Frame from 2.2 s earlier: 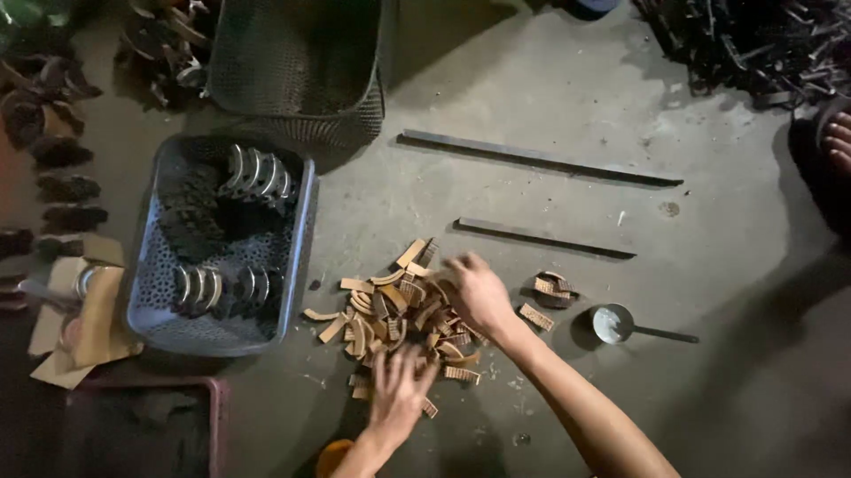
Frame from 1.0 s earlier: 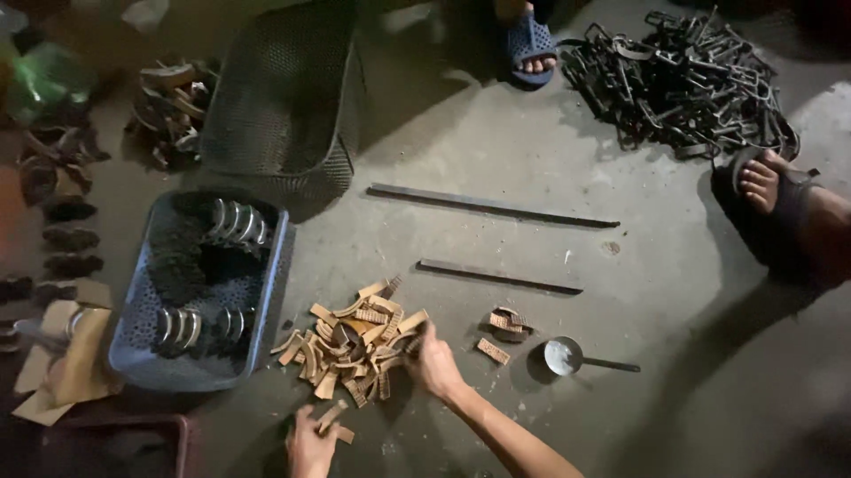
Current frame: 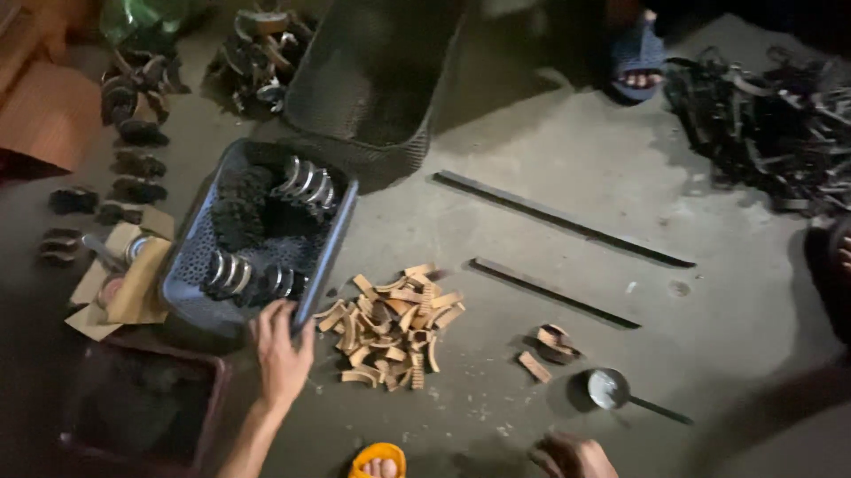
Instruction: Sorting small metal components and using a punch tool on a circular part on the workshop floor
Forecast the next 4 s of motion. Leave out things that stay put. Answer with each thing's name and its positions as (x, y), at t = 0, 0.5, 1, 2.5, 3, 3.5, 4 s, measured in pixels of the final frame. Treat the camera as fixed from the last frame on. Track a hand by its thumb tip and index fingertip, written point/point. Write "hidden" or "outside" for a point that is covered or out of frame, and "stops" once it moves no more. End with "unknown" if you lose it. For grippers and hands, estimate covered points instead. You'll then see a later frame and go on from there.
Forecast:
small metal cup of white paste: (608, 388) (608, 388) (608, 388) (539, 364) (542, 377) stops
thin dark metal stirring stick: (660, 409) (660, 409) (660, 409) (572, 377) (565, 377) (558, 397) (564, 394)
left hand: (314, 327)/(298, 311) (383, 347)/(361, 309) (543, 394)/(568, 352) (518, 324)/(555, 346) (528, 343)/(562, 354) (553, 362)/(565, 357) (541, 340)/(571, 358)
right hand: (519, 448)/(524, 445) (454, 417)/(453, 404) (607, 423)/(639, 385) (599, 410)/(597, 376) (584, 394)/(592, 385) (581, 408)/(590, 422) (573, 414)/(580, 420)

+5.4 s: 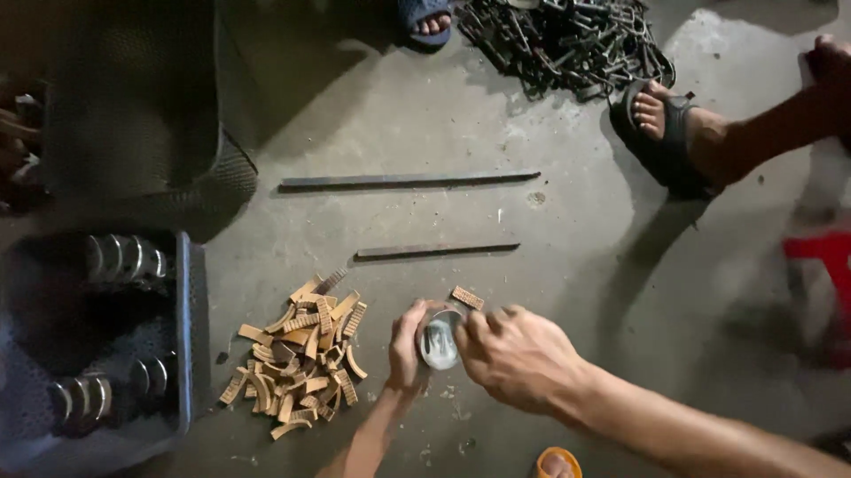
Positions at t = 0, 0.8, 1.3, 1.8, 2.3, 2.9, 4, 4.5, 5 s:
small metal cup of white paste: (443, 337) (431, 333) (435, 324) (431, 328) (438, 322) (416, 329) (418, 320) (423, 326) (431, 328)
thin dark metal stirring stick: (459, 332) (453, 323) (454, 316) (456, 319) (454, 314) (443, 349) (444, 332) (441, 333) (452, 316)
left hand: (418, 309)/(451, 310) (403, 306)/(439, 301) (403, 307)/(428, 291) (403, 309)/(436, 297) (409, 299)/(441, 290) (396, 317)/(426, 299) (394, 321)/(423, 287) (400, 300)/(430, 298) (399, 308)/(427, 297)
right hand: (471, 343)/(475, 331) (475, 341)/(480, 332) (473, 325)/(478, 315) (468, 331)/(478, 325) (476, 324)/(478, 326) (442, 354)/(453, 371) (460, 338)/(461, 349) (459, 339)/(467, 337) (464, 325)/(475, 332)

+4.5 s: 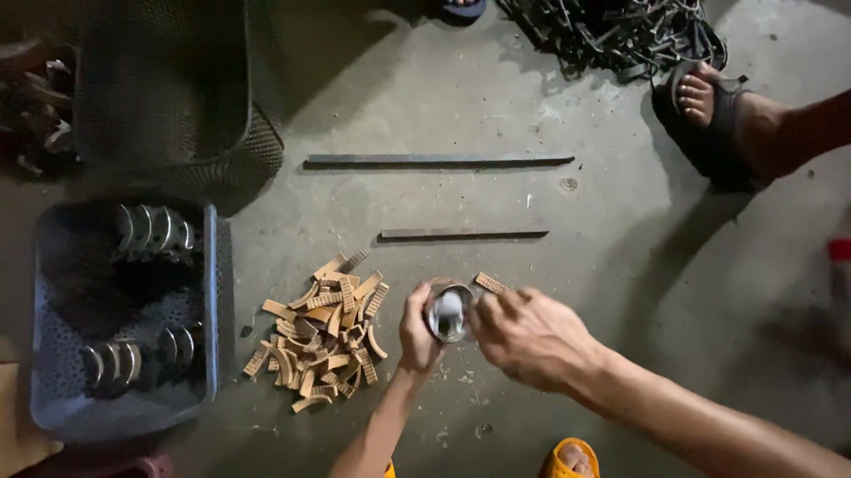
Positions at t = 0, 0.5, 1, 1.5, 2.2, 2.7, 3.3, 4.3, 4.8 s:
thin dark metal stirring stick: (468, 320) (482, 303) (469, 301) (486, 303) (481, 292) (476, 297) (476, 304) (466, 325) (477, 292)
left hand: (427, 284)/(457, 284) (427, 292)/(455, 283) (437, 271)/(467, 282) (436, 279)/(471, 276) (427, 295)/(451, 275) (436, 286)/(467, 287) (439, 280)/(467, 280) (423, 285)/(458, 287) (430, 293)/(446, 268)
right hand: (487, 327)/(495, 325) (494, 314)/(504, 321) (506, 316)/(503, 301) (504, 307)/(510, 311) (492, 313)/(494, 319) (500, 323)/(492, 293) (493, 337)/(493, 306) (485, 345)/(478, 328) (484, 312)/(485, 317)

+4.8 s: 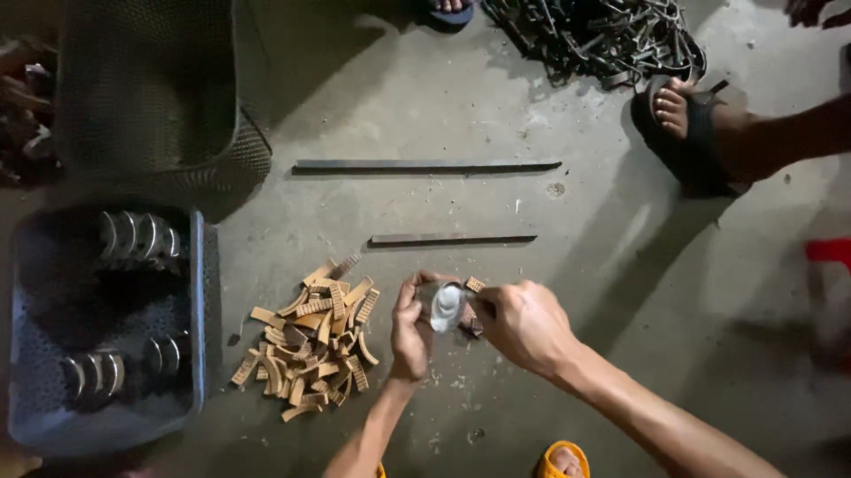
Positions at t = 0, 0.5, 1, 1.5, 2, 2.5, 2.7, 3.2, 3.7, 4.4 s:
small metal cup of white paste: (441, 304) (453, 318) (438, 317) (443, 307) (437, 309) (453, 315) stops
thin dark metal stirring stick: (469, 296) (463, 301) (464, 325) (460, 324) (465, 322) (475, 307) (462, 328) (455, 332) (460, 324) (468, 304)
left hand: (423, 297)/(439, 272) (441, 286)/(464, 292) (413, 295)/(445, 282) (420, 285)/(448, 278) (417, 299)/(444, 275) (427, 290)/(460, 285) (421, 295)/(449, 283) (433, 303)/(447, 286) (427, 285)/(457, 292) (424, 290)/(455, 290)
right hand: (477, 317)/(477, 322) (480, 325)/(481, 319) (468, 328)/(480, 345) (473, 337)/(476, 326) (471, 335)/(474, 345) (490, 315)/(498, 312) (478, 334)/(489, 345) (470, 344)/(475, 337) (467, 344)/(472, 344) (484, 326)/(485, 317)

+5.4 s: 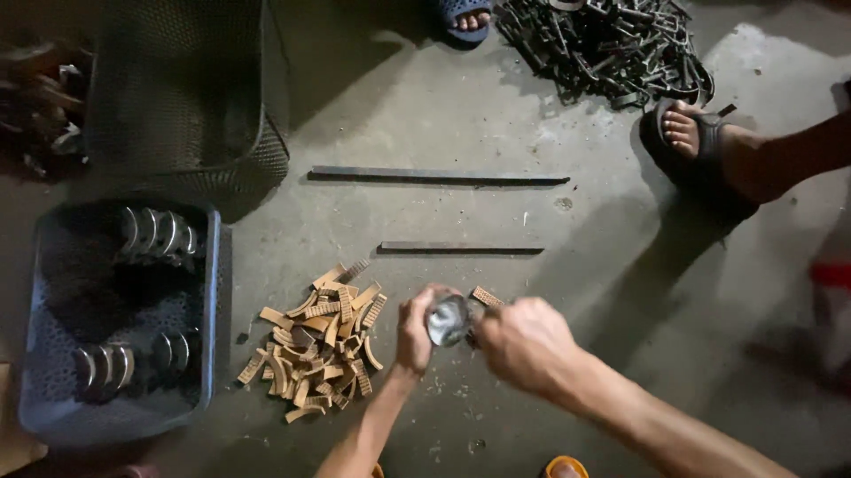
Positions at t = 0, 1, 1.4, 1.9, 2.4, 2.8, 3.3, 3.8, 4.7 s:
thin dark metal stirring stick: (472, 327) (468, 332) (474, 302) (481, 331) (482, 336) (477, 308) (471, 329) (472, 329) (469, 347)
right hand: (478, 334)/(490, 338) (486, 339)/(485, 329) (492, 321)/(490, 296) (491, 341)/(496, 344) (491, 343)/(501, 349) (488, 326)/(495, 331) (488, 338)/(490, 340) (478, 347)/(490, 349) (481, 351)/(490, 350)

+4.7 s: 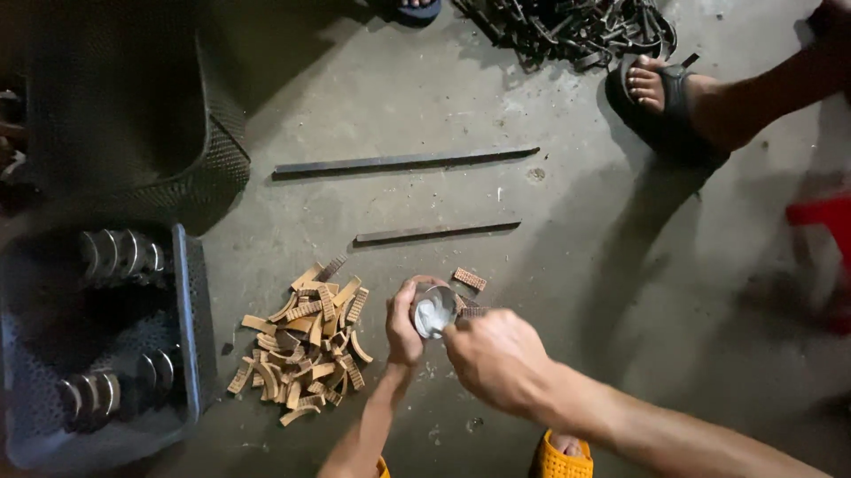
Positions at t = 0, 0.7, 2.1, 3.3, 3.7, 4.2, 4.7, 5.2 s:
thin dark metal stirring stick: (447, 332) (450, 309) (453, 319) (453, 289) (450, 286) (447, 319) (453, 309) (459, 294)
left hand: (410, 288)/(441, 282) (405, 284)/(430, 273) (422, 290)/(439, 280) (405, 278)/(437, 272) (411, 277)/(442, 271) (402, 292)/(433, 274) (406, 282)/(437, 286) (406, 293)/(428, 270)
right hand: (459, 335)/(469, 332) (457, 314)/(470, 325) (471, 335)/(465, 319) (460, 311)/(470, 318) (458, 309)/(465, 302) (453, 324)/(457, 339) (469, 327)/(471, 326) (463, 310)/(477, 323)

